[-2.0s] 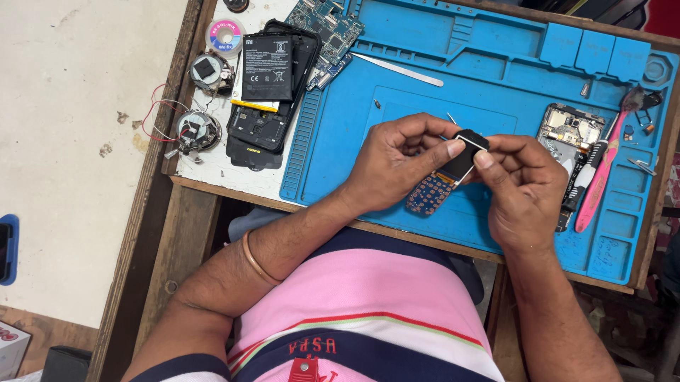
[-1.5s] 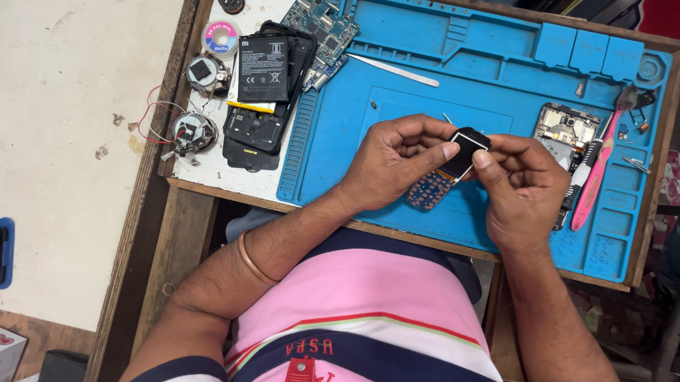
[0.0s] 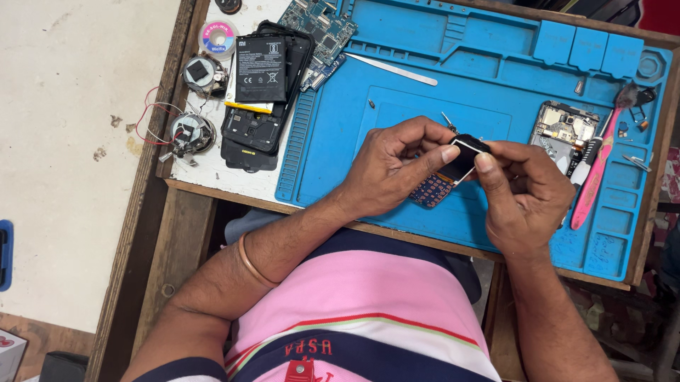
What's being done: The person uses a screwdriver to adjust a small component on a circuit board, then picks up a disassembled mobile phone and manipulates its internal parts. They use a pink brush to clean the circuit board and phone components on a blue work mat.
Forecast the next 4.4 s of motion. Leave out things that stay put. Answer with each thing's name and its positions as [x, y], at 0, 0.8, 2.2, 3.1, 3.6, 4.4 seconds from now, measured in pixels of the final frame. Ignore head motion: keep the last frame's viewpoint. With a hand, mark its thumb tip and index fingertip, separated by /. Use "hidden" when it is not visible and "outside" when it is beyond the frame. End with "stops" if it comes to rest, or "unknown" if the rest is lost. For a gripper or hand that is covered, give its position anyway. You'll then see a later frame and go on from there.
phone circuit board with screen and keypad: [448, 172] [446, 172] [457, 166] [451, 165] [450, 167] [466, 161]
left hand: [450, 155]/[455, 147] [451, 152]/[456, 142] [453, 164]/[465, 146] [451, 157]/[461, 138] [451, 157]/[460, 140] [455, 161]/[471, 137]
right hand: [483, 160]/[486, 154] [481, 157]/[486, 145] [479, 162]/[487, 148] [478, 164]/[495, 129] [470, 166]/[490, 132] [474, 164]/[535, 131]

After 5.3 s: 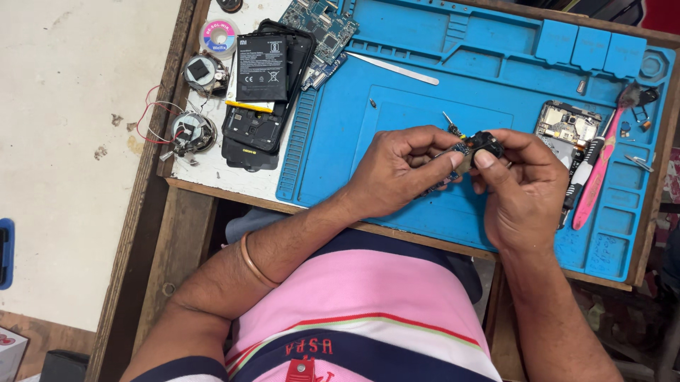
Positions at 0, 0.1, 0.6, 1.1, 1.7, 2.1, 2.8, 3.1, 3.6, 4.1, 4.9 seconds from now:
left hand: [455, 159]/[465, 151] [458, 160]/[466, 152] [459, 160]/[466, 155] [458, 163]/[464, 158] [453, 151]/[461, 152] [455, 160]/[463, 155] [462, 168]/[468, 158] [459, 164]/[467, 157] [450, 143]/[459, 144] stops
right hand: [482, 155]/[490, 136] [485, 156]/[490, 138] [483, 155]/[489, 138] [486, 154]/[488, 139] [489, 150]/[485, 132] [484, 150]/[489, 136] [492, 151]/[492, 143] [492, 149]/[491, 136] [489, 146]/[494, 131] [496, 139]/[499, 145] [496, 138]/[494, 138]

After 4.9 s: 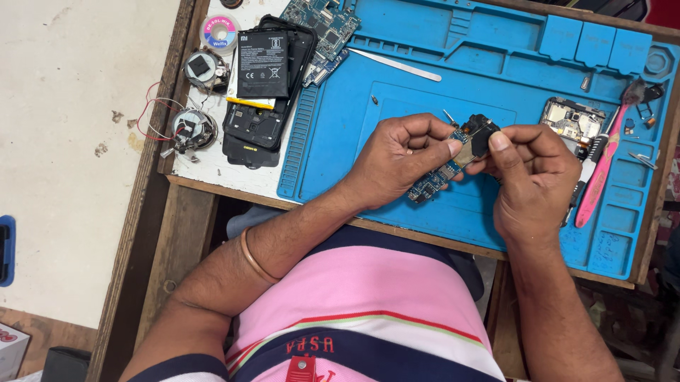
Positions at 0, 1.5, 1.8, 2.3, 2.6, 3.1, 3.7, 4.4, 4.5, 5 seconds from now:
phone circuit board with screen and keypad: [454, 160] [470, 167] [471, 167] [444, 119] [408, 82] [351, 59] [394, 96] [405, 97] [405, 94] [408, 113]
pink toothbrush: [606, 155] [606, 155] [606, 155] [606, 155] [606, 155] [606, 155] [606, 155] [624, 131] [647, 135] [445, 178]
left hand: [455, 147]/[461, 148] [461, 151]/[472, 156] [460, 153]/[466, 158] [426, 110]/[436, 114] [392, 73]/[401, 74] [324, 46]/[342, 51] [377, 86]/[391, 87] [389, 84]/[402, 88] [391, 80]/[404, 84] [401, 91]/[407, 104]
right hand: [498, 137]/[495, 137] [503, 139]/[501, 145] [506, 134]/[500, 139] [576, 129]/[571, 124] [526, 143]/[531, 136] [673, 151]/[675, 147] [605, 155]/[630, 145] [604, 161]/[648, 156] [630, 154]/[671, 145] [484, 199]/[479, 177]

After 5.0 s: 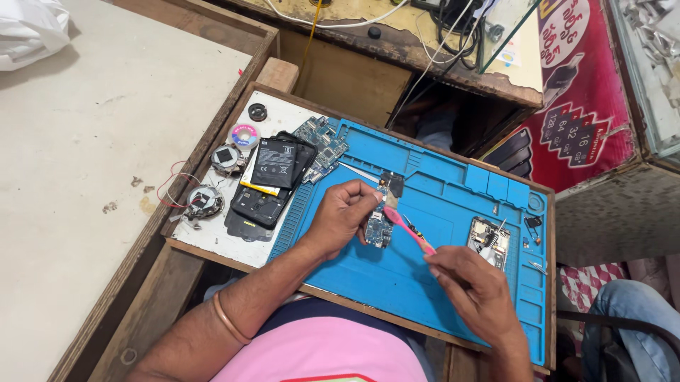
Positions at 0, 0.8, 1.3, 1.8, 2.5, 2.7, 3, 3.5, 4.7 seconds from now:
phone circuit board with screen and keypad: [384, 210] [388, 221] [392, 224] [395, 220] [396, 218] [393, 216] [384, 203] [380, 199] [397, 209]
pink toothbrush: [419, 240] [425, 252] [426, 248] [439, 236] [420, 255] [418, 254] [451, 245] [439, 242] [409, 230]
left hand: [380, 195]/[382, 204] [384, 208]/[384, 219] [388, 212]/[386, 220] [388, 207]/[387, 217] [390, 208]/[386, 217] [387, 206]/[385, 215] [376, 192]/[378, 199] [371, 188]/[375, 195] [386, 201]/[392, 203]
right hand: [437, 271]/[432, 255] [447, 271]/[443, 253] [447, 264]/[442, 247] [458, 255]/[459, 240] [444, 268]/[439, 253] [444, 268]/[439, 255] [467, 260]/[469, 250] [460, 254]/[460, 247] [411, 253]/[410, 245]

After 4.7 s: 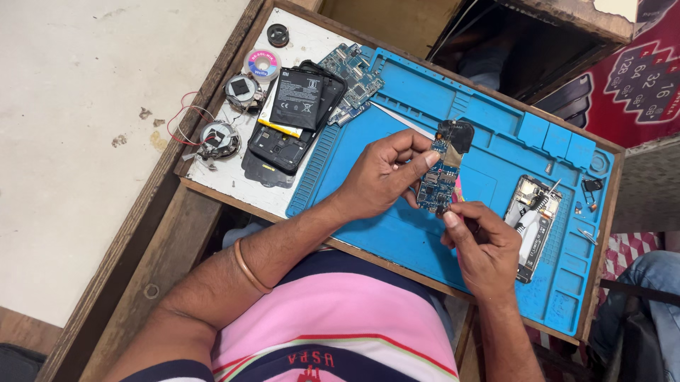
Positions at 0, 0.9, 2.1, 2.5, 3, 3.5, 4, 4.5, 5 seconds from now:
phone circuit board with screen and keypad: [444, 167] [446, 171] [450, 179] [447, 177] [442, 168] [444, 170] [445, 175] [439, 165] [426, 149]
pink toothbrush: [458, 193] [453, 227] [458, 240] [456, 238] [457, 230] [455, 223] [450, 231] [454, 213] [469, 206]
left hand: [433, 157]/[439, 159] [437, 165]/[436, 168] [441, 171]/[441, 174] [439, 168]/[440, 172] [432, 157]/[436, 160] [436, 161]/[437, 165] [439, 165]/[438, 168] [431, 155]/[436, 158] [418, 140]/[419, 143]
right hand: [449, 217]/[448, 208] [450, 214]/[440, 210] [453, 219]/[448, 215] [455, 216]/[446, 214] [457, 213]/[447, 209] [450, 215]/[447, 214] [444, 216]/[442, 216] [453, 211]/[446, 207] [472, 221]/[477, 194]

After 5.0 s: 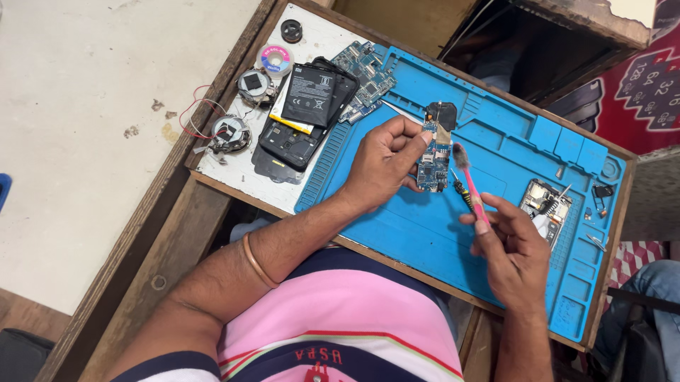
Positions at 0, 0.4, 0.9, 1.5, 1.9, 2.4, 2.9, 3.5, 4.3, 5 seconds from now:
phone circuit board with screen and keypad: [436, 147] [438, 154] [441, 165] [444, 174] [440, 169] [439, 172] [438, 170] [444, 174] [441, 178] [439, 178]
pink toothbrush: [477, 206] [485, 203] [467, 203] [482, 204] [482, 213] [458, 216] [457, 222] [494, 202] [482, 212] [457, 201]
left hand: [428, 138]/[429, 142] [431, 142]/[432, 149] [437, 152]/[434, 161] [439, 158]/[433, 170] [437, 154]/[431, 167] [438, 158]/[431, 167] [440, 156]/[430, 165] [441, 158]/[437, 169] [441, 163]/[435, 175] [440, 163]/[434, 175]
right hand: [480, 222]/[486, 195] [481, 221]/[493, 198] [475, 225]/[480, 205] [490, 218]/[486, 203] [493, 226]/[491, 208] [475, 230]/[470, 215] [478, 239]/[468, 220] [497, 213]/[500, 202] [491, 224]/[487, 205] [442, 192]/[445, 182]

